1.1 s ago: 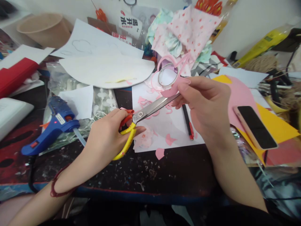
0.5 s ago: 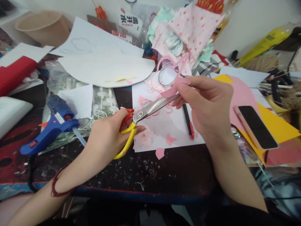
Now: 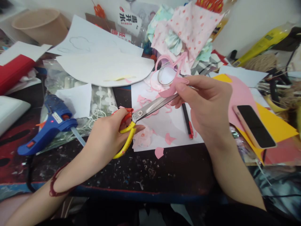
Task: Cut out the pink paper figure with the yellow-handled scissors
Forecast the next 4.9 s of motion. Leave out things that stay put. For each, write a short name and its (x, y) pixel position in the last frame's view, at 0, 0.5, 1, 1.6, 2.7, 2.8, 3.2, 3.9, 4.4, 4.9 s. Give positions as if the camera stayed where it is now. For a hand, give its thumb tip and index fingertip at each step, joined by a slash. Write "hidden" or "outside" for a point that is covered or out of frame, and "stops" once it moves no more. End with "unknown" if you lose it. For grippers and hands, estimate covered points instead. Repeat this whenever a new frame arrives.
pink paper figure: (175, 83) (175, 83) (174, 81) (174, 80) (175, 77) (175, 77) (175, 76) (175, 74) stops
right hand: (176, 86)/(176, 82) (177, 86)/(176, 84) (179, 83)/(176, 81) (181, 84)/(177, 79) (182, 82)/(177, 80) (182, 83)/(178, 81) (182, 81)/(177, 82) (181, 82)/(177, 81) (181, 83)/(176, 82) (180, 84)/(178, 81)

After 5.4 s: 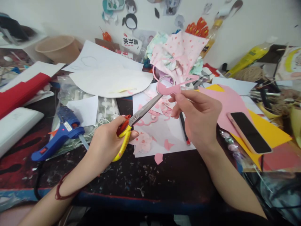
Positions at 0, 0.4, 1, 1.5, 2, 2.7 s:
yellow-handled scissors: (133, 120) (124, 113) (132, 121) (129, 118) (121, 115) (102, 92)
pink paper figure: (174, 89) (178, 85) (177, 88) (179, 89) (170, 92) (145, 105)
left hand: (136, 131)/(125, 134) (128, 127)/(123, 128) (131, 131)/(126, 123) (132, 129)/(124, 121) (130, 123)/(122, 120) (134, 108)/(117, 109)
right hand: (176, 96)/(174, 95) (181, 93)/(179, 92) (177, 98)/(176, 95) (179, 98)/(179, 94) (172, 101)/(170, 98) (153, 110)/(149, 108)

